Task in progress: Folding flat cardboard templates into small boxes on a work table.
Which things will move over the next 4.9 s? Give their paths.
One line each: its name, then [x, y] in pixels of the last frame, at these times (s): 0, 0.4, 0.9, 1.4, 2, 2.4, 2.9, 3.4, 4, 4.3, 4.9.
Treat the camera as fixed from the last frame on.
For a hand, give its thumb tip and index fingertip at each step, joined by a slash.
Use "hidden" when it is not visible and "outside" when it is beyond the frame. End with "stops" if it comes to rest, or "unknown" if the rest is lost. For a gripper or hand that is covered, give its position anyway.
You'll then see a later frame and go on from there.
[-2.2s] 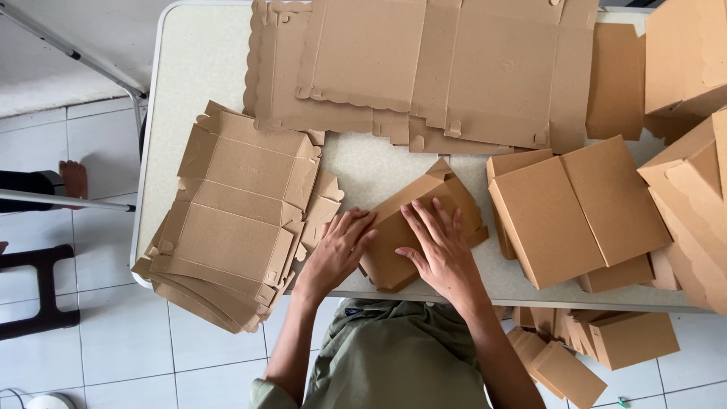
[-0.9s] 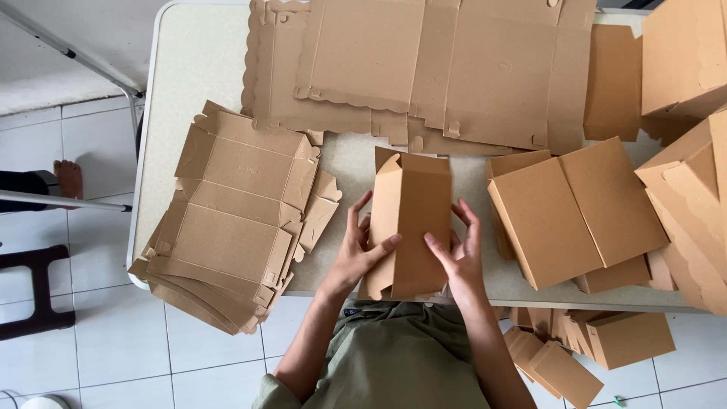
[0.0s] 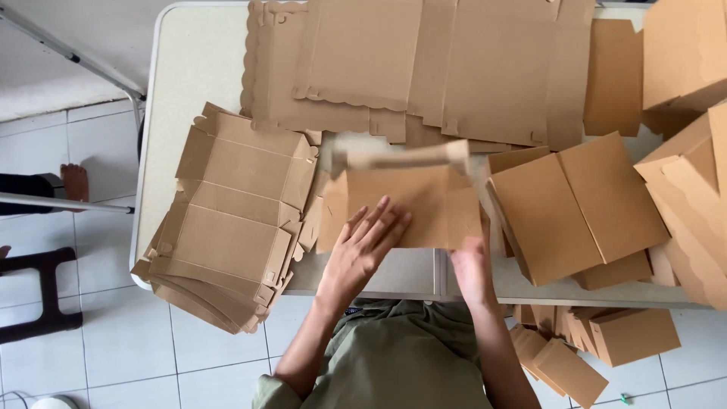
small brown cardboard box template: [402, 202] [394, 206] [396, 194] [406, 194] [417, 204] [409, 211] [414, 193] [384, 206] [393, 208] [397, 205] [409, 207]
left hand: [391, 235]/[409, 219] [387, 263]/[367, 187] [383, 239]/[377, 236] [358, 245]/[358, 251] [372, 265]/[379, 255] [439, 308]/[450, 292] [444, 298]/[451, 258] [427, 280]/[416, 274] [415, 249]/[405, 244] [420, 251]/[412, 241] [435, 251]/[441, 252]
right hand: [477, 236]/[467, 199] [437, 239]/[452, 218] [434, 242]/[473, 204] [452, 246]/[444, 245] [472, 250]/[490, 230] [475, 266]/[486, 203] [479, 236]/[494, 198] [414, 299]/[416, 235] [442, 255]/[447, 246] [449, 248]/[457, 245] [441, 258]/[469, 226]

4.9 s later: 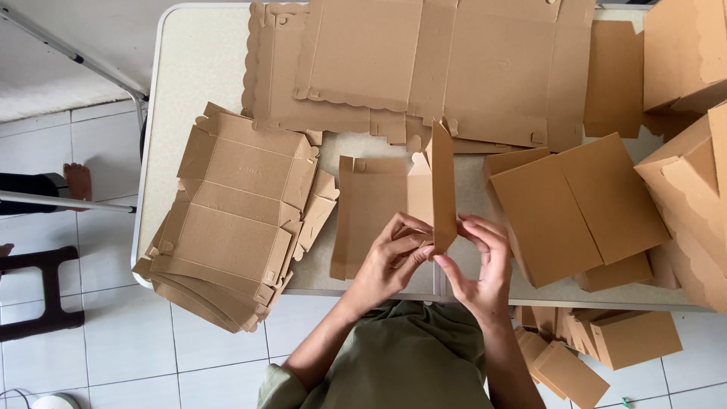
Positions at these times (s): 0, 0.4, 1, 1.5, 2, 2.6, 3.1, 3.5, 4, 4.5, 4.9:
small brown cardboard box template: [407, 204] [407, 206] [407, 203] [413, 201] [418, 206] [423, 245] [420, 237] [416, 227] [411, 194] stops
left hand: [432, 248]/[438, 249] [428, 248]/[424, 238] [438, 246]/[425, 237] [441, 250]/[437, 242] [449, 253]/[445, 242] [435, 241]/[434, 222] [427, 218]/[427, 205] [427, 227]/[427, 215] [441, 232]/[436, 220] [442, 223]/[441, 208] [450, 228]/[449, 209]
right hand: [438, 255]/[467, 224] [440, 248]/[455, 216] [438, 239]/[454, 210] [444, 242]/[464, 211] [458, 235]/[469, 212] [461, 212]/[458, 218] [456, 217]/[447, 219] [456, 221]/[449, 216] [445, 224]/[460, 196] [465, 229]/[472, 178] [459, 226]/[470, 184]

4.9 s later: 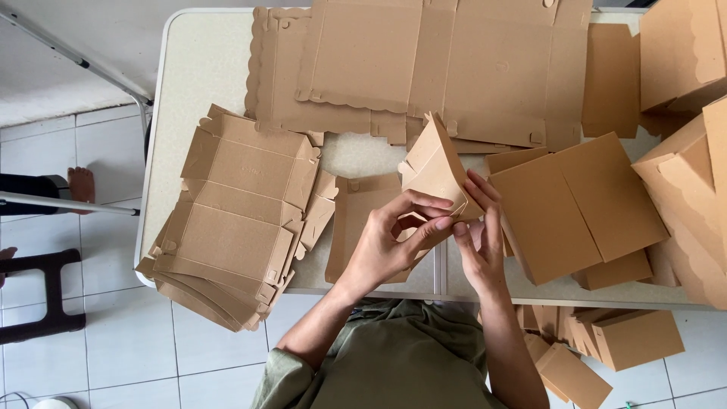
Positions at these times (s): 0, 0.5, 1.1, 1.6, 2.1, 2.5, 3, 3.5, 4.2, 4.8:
small brown cardboard box template: [416, 191] [420, 188] [496, 161] [434, 150] [415, 148] [415, 151] [415, 151] [385, 164] [395, 164] [383, 150]
left hand: [452, 222]/[451, 203] [456, 223]/[451, 190] [464, 267]/[484, 248] [456, 227]/[458, 227] [427, 200]/[425, 214] [431, 207]/[430, 218] [434, 214]/[441, 202] [448, 223]/[443, 211] [427, 204]/[430, 211] [414, 171]/[429, 175]
right hand: [460, 222]/[470, 181] [461, 225]/[475, 184] [450, 267]/[478, 242] [430, 230]/[490, 193] [424, 231]/[447, 216] [428, 233]/[440, 213] [430, 234]/[458, 212] [418, 251]/[447, 209] [439, 251]/[460, 226] [449, 220]/[452, 221]

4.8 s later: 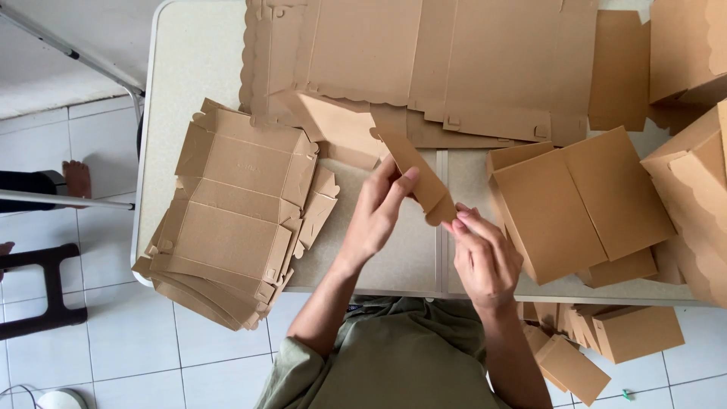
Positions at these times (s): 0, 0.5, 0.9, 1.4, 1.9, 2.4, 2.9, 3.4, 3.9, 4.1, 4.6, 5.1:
small brown cardboard box template: [381, 150] [384, 151] [389, 130] [376, 123] [376, 129] [374, 130] [376, 130] [371, 121] stops
left hand: [413, 172]/[428, 175] [411, 178]/[423, 183] [417, 156]/[427, 162] [422, 171]/[437, 156] [423, 153]/[429, 160] [419, 157]/[429, 164] [420, 157]/[431, 164] [414, 152]/[426, 156] [420, 156]/[429, 161] [421, 156]/[430, 160] [422, 158]/[429, 165] [422, 161]/[426, 168]
right hand: [449, 221]/[453, 223] [439, 240]/[440, 226] [428, 181]/[423, 174] [425, 163]/[434, 147] [432, 168]/[435, 148] [433, 168]/[431, 133] [433, 166]/[430, 133] [462, 154]/[443, 163] [435, 161]/[441, 164] [437, 160]/[442, 163] [434, 164]/[446, 169] [430, 169]/[442, 168]

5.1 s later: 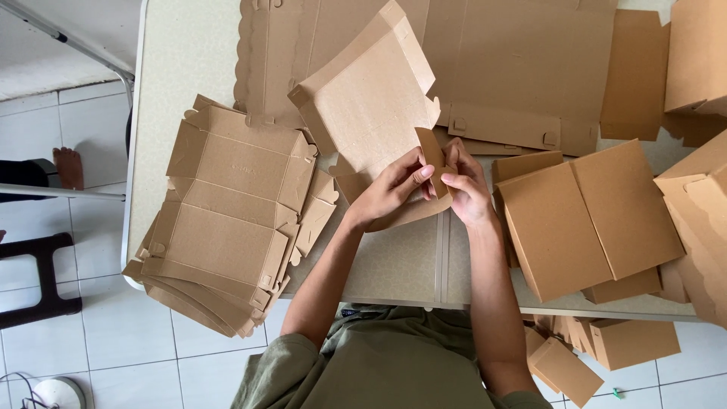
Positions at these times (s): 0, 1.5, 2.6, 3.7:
small brown cardboard box template: [375, 125] [396, 142] [449, 291] [407, 203]
left hand: [429, 171]/[434, 178] [451, 185]/[448, 170] [398, 237]/[401, 237] [357, 226]/[328, 182]
right hand: [439, 183]/[451, 182] [461, 200]/[477, 173] [543, 281]/[518, 212] [470, 211]/[482, 177]

